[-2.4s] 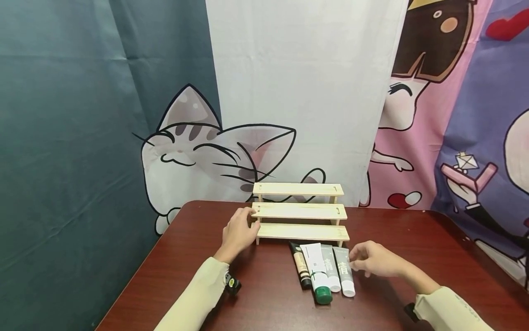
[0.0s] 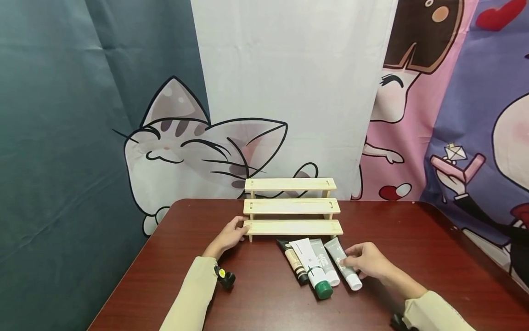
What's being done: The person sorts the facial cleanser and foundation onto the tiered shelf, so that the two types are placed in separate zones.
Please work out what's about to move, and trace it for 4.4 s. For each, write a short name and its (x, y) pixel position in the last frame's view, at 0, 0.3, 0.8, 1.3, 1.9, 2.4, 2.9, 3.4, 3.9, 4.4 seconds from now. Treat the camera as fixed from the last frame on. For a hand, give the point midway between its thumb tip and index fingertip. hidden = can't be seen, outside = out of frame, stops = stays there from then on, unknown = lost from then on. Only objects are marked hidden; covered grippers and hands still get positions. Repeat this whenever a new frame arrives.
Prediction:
silver cleanser tube with white cap: (343, 263) (343, 265) (338, 258) (334, 241) (316, 222) (301, 204) (290, 188) (286, 178) (273, 168) (268, 165)
right hand: (343, 262) (342, 265) (339, 257) (335, 240) (318, 222) (304, 204) (292, 188) (288, 178) (276, 169) (271, 166)

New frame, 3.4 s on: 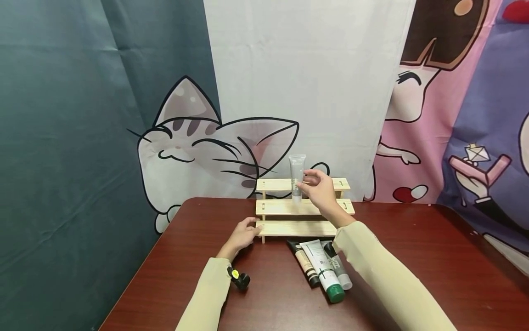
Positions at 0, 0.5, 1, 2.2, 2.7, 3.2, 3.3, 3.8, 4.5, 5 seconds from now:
silver cleanser tube with white cap: (297, 178) (284, 168) (279, 165) stops
right hand: (300, 179) (287, 169) (282, 166) (279, 166) (279, 167) (279, 167) (280, 168) (282, 170) (288, 178) (292, 183)

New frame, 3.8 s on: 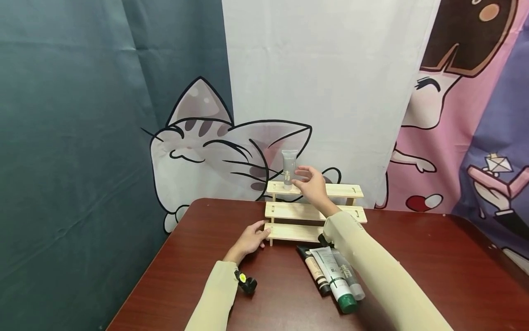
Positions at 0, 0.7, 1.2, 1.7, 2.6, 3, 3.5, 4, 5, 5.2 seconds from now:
right hand: (294, 174) (299, 182) (304, 188) (308, 196) (319, 213) (325, 219) (333, 232) (340, 240) (345, 257) (346, 259)

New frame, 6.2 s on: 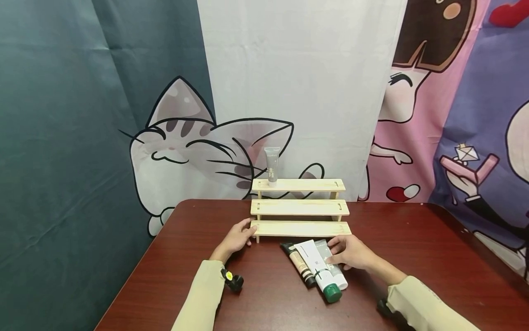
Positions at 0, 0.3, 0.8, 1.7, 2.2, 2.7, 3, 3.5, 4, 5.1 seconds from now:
silver cleanser tube with white cap: (331, 265) (332, 265) (334, 265) (332, 256) (331, 250) (326, 243) (322, 240) (319, 232) (315, 227) (308, 215)
right hand: (328, 258) (328, 260) (327, 262) (328, 252) (326, 246) (323, 237) (320, 233) (317, 226) (315, 220) (310, 210)

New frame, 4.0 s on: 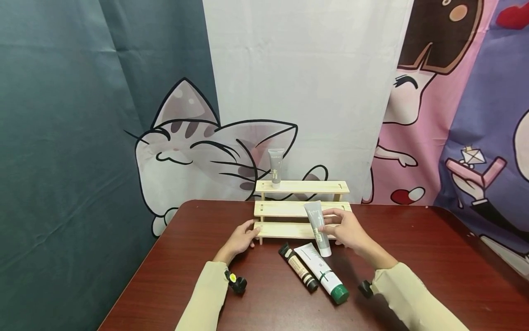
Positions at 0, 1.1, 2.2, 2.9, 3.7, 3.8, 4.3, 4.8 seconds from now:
silver cleanser tube with white cap: (319, 229) (312, 217) (309, 206) (306, 193) (303, 184) (301, 183) (297, 176) (295, 171)
right hand: (319, 223) (314, 212) (312, 202) (309, 190) (307, 179) (306, 177) (300, 171) (298, 167)

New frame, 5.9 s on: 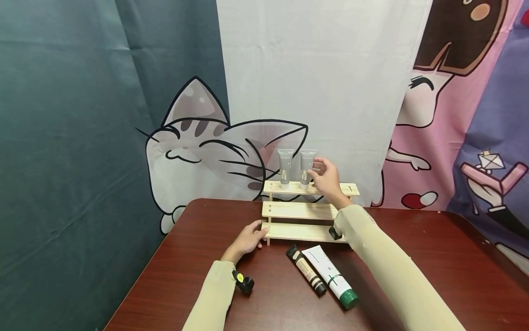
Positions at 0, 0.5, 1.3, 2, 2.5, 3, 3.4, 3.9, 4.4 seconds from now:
right hand: (310, 164) (311, 165) (309, 169) (316, 174) (318, 183) (320, 190) (319, 197) (322, 206) (324, 216)

